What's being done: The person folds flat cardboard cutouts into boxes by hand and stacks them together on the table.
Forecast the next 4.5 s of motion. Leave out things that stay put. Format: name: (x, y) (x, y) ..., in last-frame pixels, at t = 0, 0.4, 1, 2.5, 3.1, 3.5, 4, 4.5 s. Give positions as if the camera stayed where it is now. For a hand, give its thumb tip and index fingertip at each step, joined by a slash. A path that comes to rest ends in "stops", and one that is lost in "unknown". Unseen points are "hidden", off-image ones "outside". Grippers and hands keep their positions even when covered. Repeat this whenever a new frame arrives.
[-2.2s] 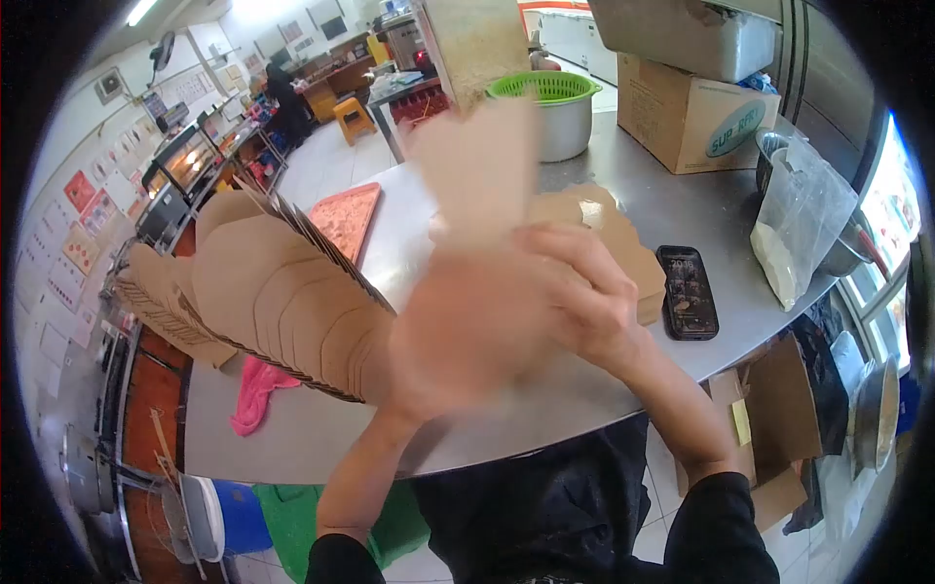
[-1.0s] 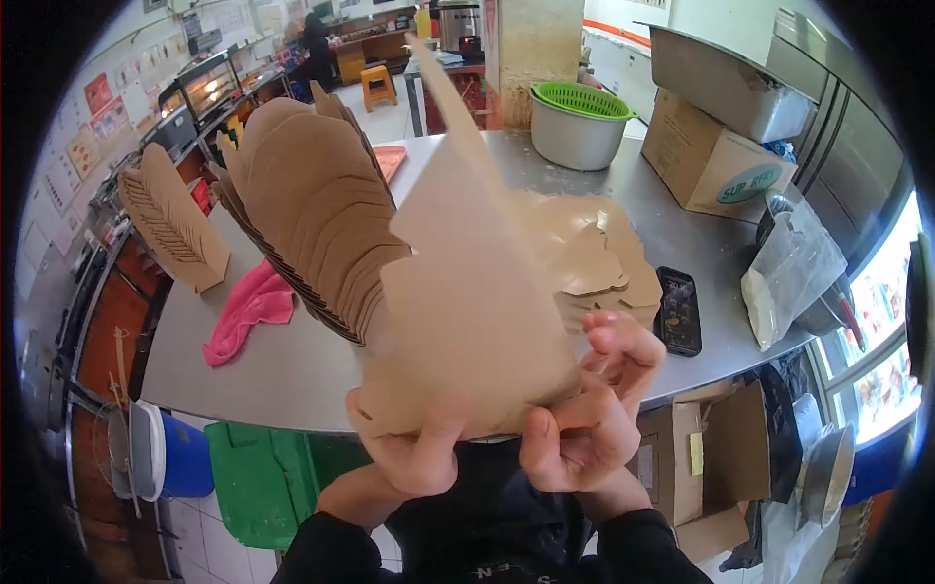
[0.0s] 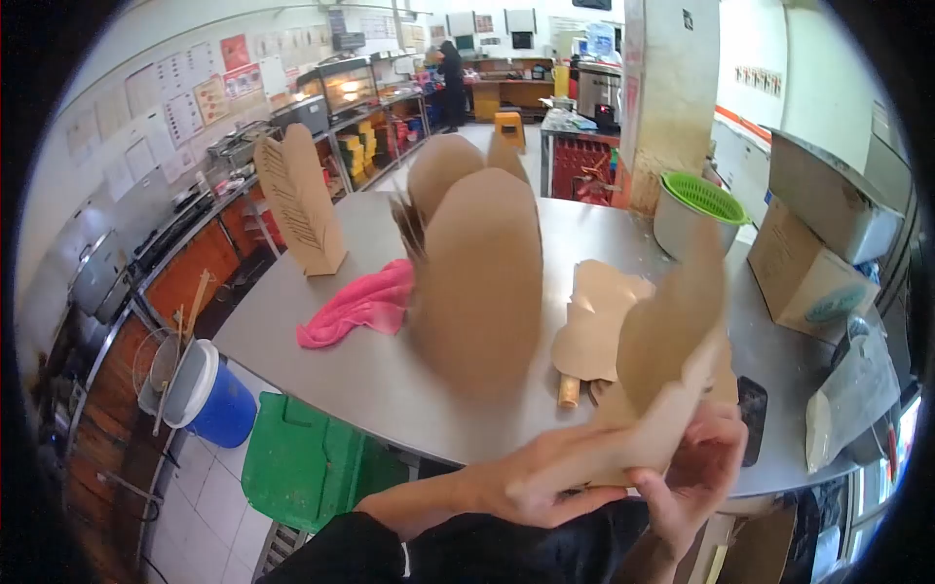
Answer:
brown cardboard takeaway box: (650, 401) (589, 464) (610, 435) (582, 466) (628, 402) (641, 393) (639, 418) (637, 399)
left hand: (621, 496)/(660, 439) (558, 517)/(615, 522) (580, 490)/(607, 477) (587, 503)/(619, 455) (582, 512)/(609, 461) (611, 444)/(628, 432) (597, 494)/(613, 476) (597, 470)/(611, 453)
right hand: (634, 480)/(689, 432) (632, 539)/(641, 485) (631, 483)/(647, 483) (620, 499)/(625, 506) (641, 489)/(653, 458) (622, 490)/(632, 457) (640, 484)/(674, 428) (643, 479)/(668, 433)

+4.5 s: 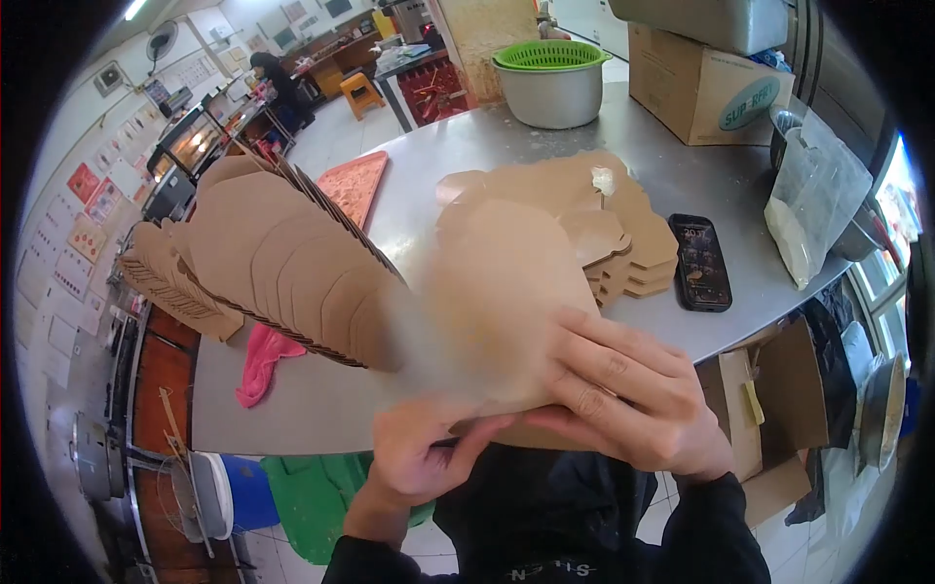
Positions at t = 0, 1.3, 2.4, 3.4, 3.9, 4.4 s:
brown cardboard takeaway box: (497, 321) (458, 317) (440, 343) (432, 345) (487, 388) (233, 13)
left hand: (503, 418)/(505, 394) (471, 400)/(449, 365) (463, 423)/(467, 385) (499, 417)/(479, 393) (492, 466)/(423, 310) (237, 377)/(105, 307)
right hand: (550, 419)/(540, 359) (508, 396)/(526, 390) (506, 397)/(496, 377) (484, 436)/(491, 364) (533, 466)/(525, 271) outside

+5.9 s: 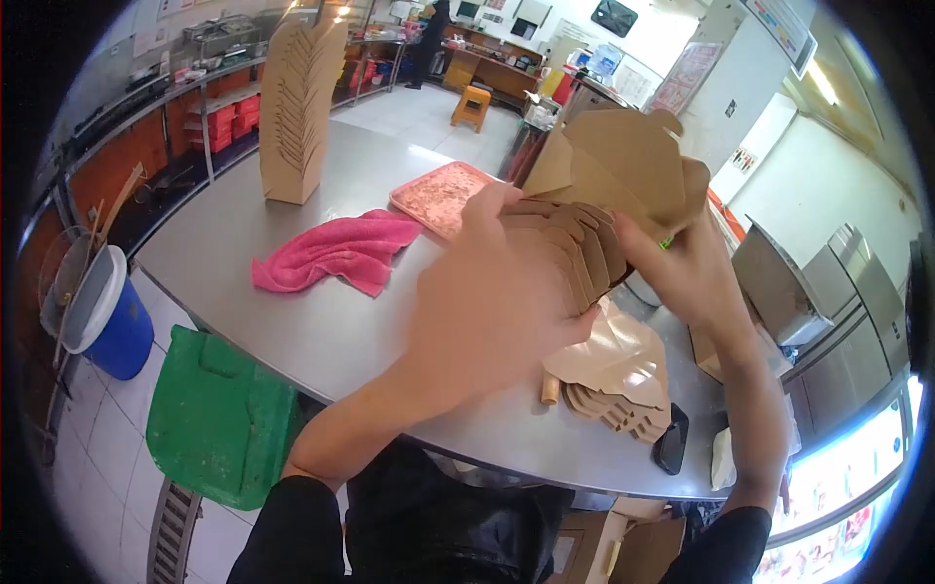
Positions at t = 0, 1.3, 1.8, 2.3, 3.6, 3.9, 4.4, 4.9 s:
brown cardboard takeaway box: (621, 172) (573, 212) (581, 181) stops
brown cardboard takeaway box: (614, 350) (614, 350) (614, 350) (602, 347) (673, 292) (713, 319) (693, 262) (670, 268)
left hand: (581, 309)/(509, 190) (589, 304)/(544, 170) (528, 334)/(500, 240) (613, 400)/(636, 377) (718, 322)/(718, 298) (776, 326)/(788, 298) (740, 290)/(741, 260) (730, 304)/(745, 273)
right hand: (615, 212)/(634, 171) (599, 180)/(598, 186) (678, 268)/(667, 263) (641, 393)/(642, 391) (719, 380)/(769, 360) (812, 389)/(827, 378) (808, 317)/(817, 329) (757, 322)/(768, 301)

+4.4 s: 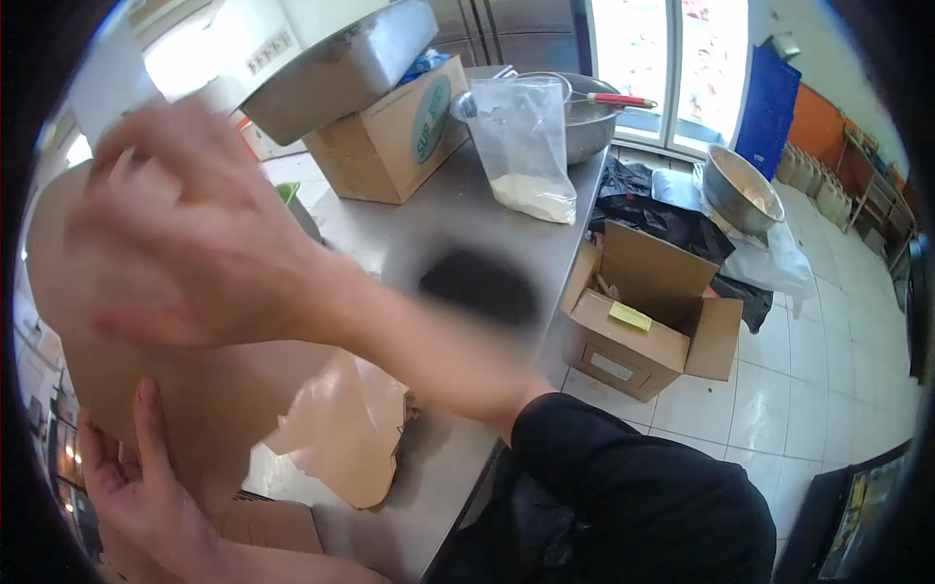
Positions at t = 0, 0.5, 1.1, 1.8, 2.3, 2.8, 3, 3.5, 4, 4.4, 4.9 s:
brown cardboard takeaway box: (175, 343) (188, 370) (193, 364) (207, 382) (197, 390) (206, 384) (219, 388) (202, 374) (172, 365) (185, 381) (224, 316)
left hand: (137, 390)/(114, 366) (159, 405)/(119, 372) (92, 371)/(103, 377) (154, 387)/(150, 351) (131, 384)/(139, 341) (133, 380)/(141, 365) (154, 386)/(164, 365) (114, 365)/(124, 330) (141, 364)/(138, 340) (188, 389)/(158, 353) (215, 381)/(199, 358)
right hand: (100, 276)/(126, 214) (149, 396)/(118, 370) (137, 302)/(109, 300) (144, 308)/(114, 323) (159, 320)/(120, 332) (148, 335)/(120, 325) (150, 326)/(126, 319) (138, 344)/(119, 336) (165, 314)/(168, 283) (166, 344)/(179, 297) (187, 215)/(198, 195)

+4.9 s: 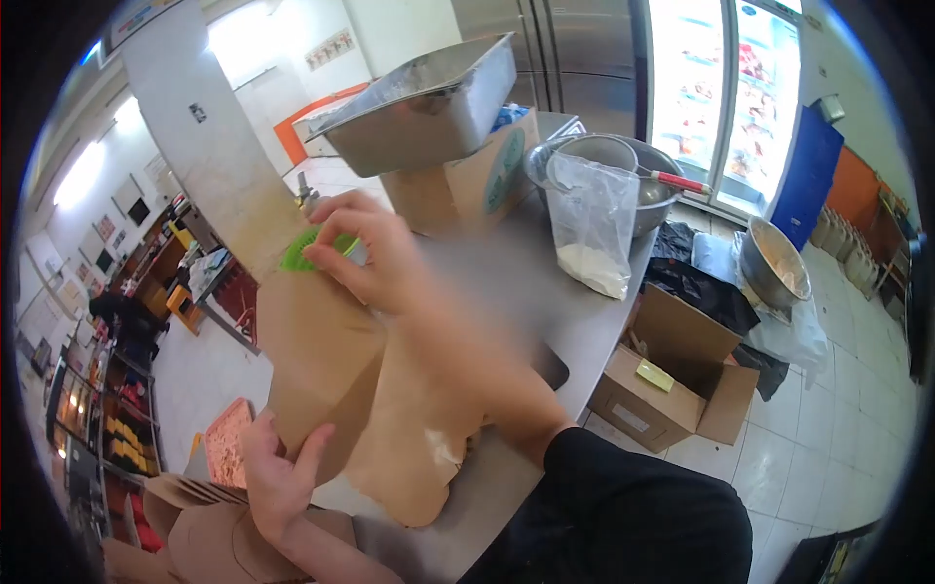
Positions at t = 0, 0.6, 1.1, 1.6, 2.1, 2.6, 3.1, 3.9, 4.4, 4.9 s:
brown cardboard takeaway box: (318, 358) (257, 393) (222, 402) (185, 393) (209, 412) (260, 394) (289, 391) (245, 386) (271, 415) (249, 422)
left hand: (326, 428)/(308, 405) (263, 409)/(247, 397) (235, 422)/(215, 389) (200, 432)/(189, 404) (222, 441)/(195, 402) (285, 401)/(262, 372) (320, 475)/(294, 431) (264, 418)/(245, 405) (261, 411)/(218, 415) (240, 425)/(225, 391)
right hand: (305, 276)/(315, 257) (262, 381)/(232, 357) (264, 415)/(253, 416) (251, 418)/(263, 410) (259, 423)/(255, 405) (244, 367)/(249, 298) (293, 252)/(265, 251) (257, 391)/(223, 373) (270, 388)/(251, 374) (254, 342)/(228, 333)

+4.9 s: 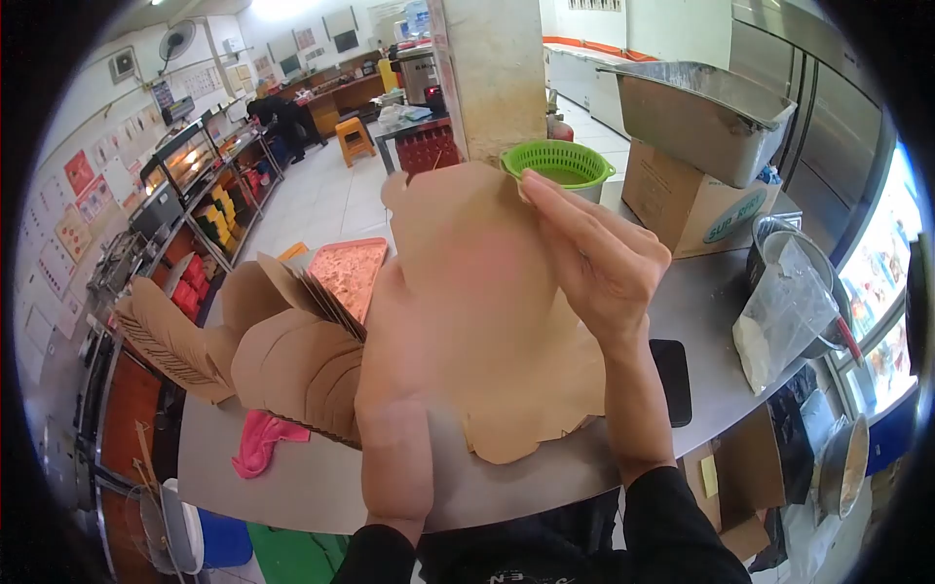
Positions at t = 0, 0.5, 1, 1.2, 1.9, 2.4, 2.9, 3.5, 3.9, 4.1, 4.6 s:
brown cardboard takeaway box: (475, 277) (465, 326) (461, 309) (482, 322) (489, 261) (471, 262) (439, 211) (431, 217) (469, 248) (468, 252) (539, 227)
left hand: (459, 273)/(452, 228) (433, 270)/(441, 245) (425, 259)/(430, 225) (432, 260)/(430, 234) (482, 279)/(475, 231) (425, 243)/(434, 205) (421, 255)/(422, 212) (485, 249)/(473, 200) (507, 251)/(493, 218) (503, 286)/(502, 265) (554, 303)/(484, 218)
right hand: (548, 208)/(539, 179) (535, 261)/(498, 257) (541, 284)/(507, 262) (538, 266)/(519, 228) (511, 260)/(501, 206) (525, 284)/(513, 275) (492, 256)/(526, 261) (506, 242)/(560, 241) (521, 218)/(562, 186) (527, 286)/(504, 224) (560, 300)/(579, 171)

